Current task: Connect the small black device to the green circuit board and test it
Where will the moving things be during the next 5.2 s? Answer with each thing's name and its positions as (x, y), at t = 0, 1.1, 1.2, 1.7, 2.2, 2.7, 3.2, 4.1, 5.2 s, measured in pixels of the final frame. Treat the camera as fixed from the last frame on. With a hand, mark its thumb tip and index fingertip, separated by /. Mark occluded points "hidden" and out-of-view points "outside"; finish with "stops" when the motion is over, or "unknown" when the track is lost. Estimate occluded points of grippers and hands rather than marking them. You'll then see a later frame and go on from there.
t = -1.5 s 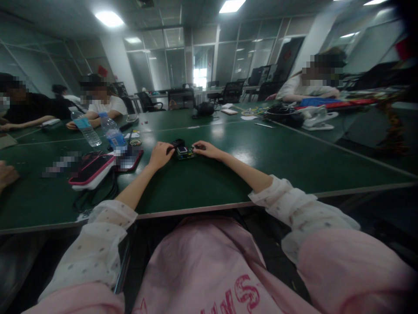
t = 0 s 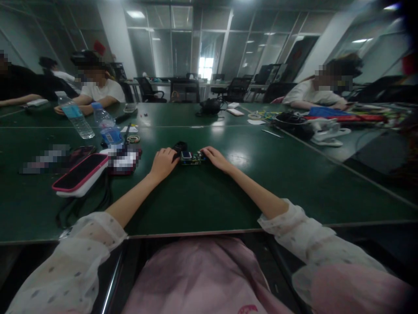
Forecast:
green circuit board with small screen: (191, 158) (195, 151) (195, 150) (195, 152) (193, 152) (193, 157) (193, 160) (197, 162) hidden
small black device casing: (180, 147) (180, 147) (180, 147) (180, 147) (180, 147) (180, 147) (177, 146) (192, 151) (192, 158)
left hand: (179, 158)/(177, 155) (187, 158)/(185, 148) (187, 158)/(185, 147) (185, 159)/(183, 150) (185, 159)/(181, 150) (182, 160)/(180, 154) (173, 152)/(175, 148) (187, 156)/(190, 146) (189, 168)/(185, 151)
right hand: (205, 150)/(201, 151) (201, 154)/(199, 140) (202, 155)/(199, 140) (201, 156)/(199, 142) (199, 158)/(198, 148) (202, 163)/(201, 150) (201, 165)/(199, 152) (206, 157)/(206, 139) (201, 166)/(199, 150)

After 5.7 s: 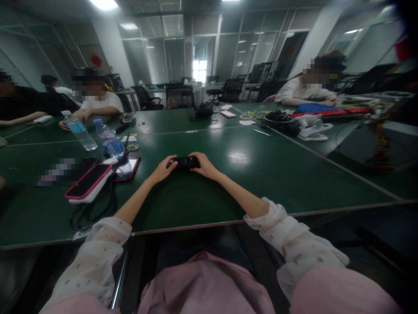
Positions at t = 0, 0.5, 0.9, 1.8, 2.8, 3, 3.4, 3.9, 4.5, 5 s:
small black device casing: (185, 162) (185, 164) (185, 165) (184, 164) (184, 161) (185, 161) (185, 161) (184, 161) (184, 160) (176, 148)
left hand: (176, 163)/(176, 156) (176, 163)/(177, 159) (177, 165)/(177, 159) (178, 169)/(178, 159) (178, 169)/(176, 159) (178, 169)/(176, 159) (178, 169)/(176, 159) (180, 171)/(176, 159) (183, 166)/(180, 155) (174, 154)/(169, 146)
right hand: (192, 169)/(190, 157) (190, 164)/(191, 154) (191, 166)/(190, 158) (191, 166)/(191, 158) (194, 157)/(193, 154) (198, 154)/(196, 152) (198, 163)/(197, 159) stops

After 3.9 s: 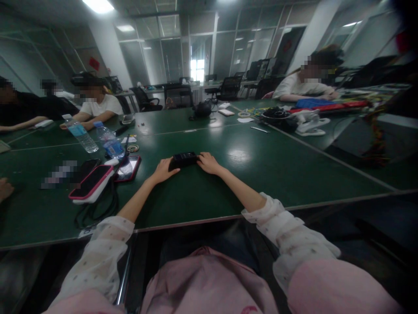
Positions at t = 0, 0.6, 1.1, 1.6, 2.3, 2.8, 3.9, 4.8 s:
small black device casing: (184, 160) (184, 158) (175, 147) (168, 155) (169, 154) (170, 152) (170, 152) (171, 148)
left hand: (179, 170)/(176, 158) (182, 165)/(179, 154) (173, 153)/(168, 146) (170, 161)/(159, 152) (164, 156)/(168, 154) (170, 158)/(173, 156) (177, 163)/(173, 160) (167, 153)/(159, 145)
right hand: (198, 162)/(196, 157) (198, 162)/(196, 157) (197, 162)/(196, 157) (197, 162)/(196, 156) (190, 165)/(184, 158) (192, 164)/(186, 155) (193, 164)/(187, 155) (194, 156)/(194, 146)

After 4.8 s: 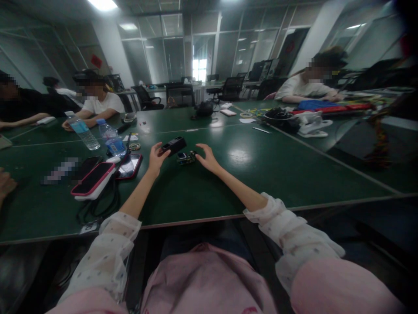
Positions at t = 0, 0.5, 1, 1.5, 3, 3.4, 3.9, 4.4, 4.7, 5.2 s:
small black device casing: (173, 147) (187, 151) (186, 157) (185, 157) (183, 159) (182, 159) (181, 159) (182, 156) (168, 146) (171, 155)
left hand: (169, 151)/(161, 143) (182, 158)/(179, 148) (184, 167)/(181, 150) (183, 165)/(179, 151) (182, 168)/(178, 153) (179, 165)/(177, 153) (179, 166)/(178, 156) (178, 160)/(177, 150) (167, 151)/(162, 143) (171, 161)/(166, 153)
right hand: (196, 154)/(196, 145) (195, 156)/(194, 145) (195, 160)/(193, 153) (194, 161)/(192, 155) (193, 159)/(191, 154) (192, 159)/(190, 154) (193, 156)/(191, 154) stops

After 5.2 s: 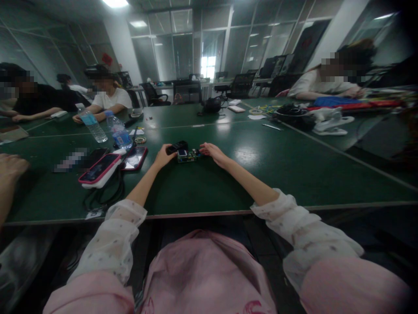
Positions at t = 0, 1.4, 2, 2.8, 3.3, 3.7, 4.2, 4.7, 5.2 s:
left hand: (177, 154)/(172, 146) (177, 156)/(175, 147) (178, 158)/(175, 146) (184, 162)/(180, 145) (184, 160)/(180, 144) (185, 160)/(180, 142) (184, 156)/(178, 141) (169, 138)/(171, 136) (173, 142)/(171, 142)
right hand: (205, 143)/(200, 146) (197, 155)/(191, 152) stops

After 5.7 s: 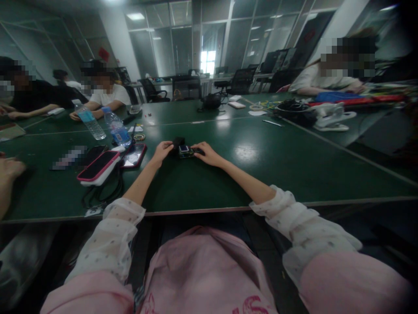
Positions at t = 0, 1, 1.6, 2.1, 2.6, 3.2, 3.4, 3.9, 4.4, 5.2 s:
small black device casing: (178, 143) (180, 143) (179, 142) (180, 142) (180, 141) (174, 136) (177, 132) (195, 138) (193, 148) (192, 148)
left hand: (174, 146)/(172, 143) (174, 144)/(174, 139) (173, 144)/(173, 138) (173, 144)/(172, 137) (173, 143)/(172, 137) (172, 144)/(176, 141) (173, 142)/(178, 137) (187, 146)/(191, 145) (185, 147)/(189, 143) (182, 147)/(185, 146)
right hand: (195, 155)/(191, 148) (195, 155)/(192, 148) (195, 155)/(191, 148) (199, 148)/(195, 144) (203, 145)/(199, 143) (203, 145)/(199, 143) (203, 145)/(200, 141) (199, 145)/(206, 126) (199, 149)/(197, 139) (200, 146)/(200, 144)

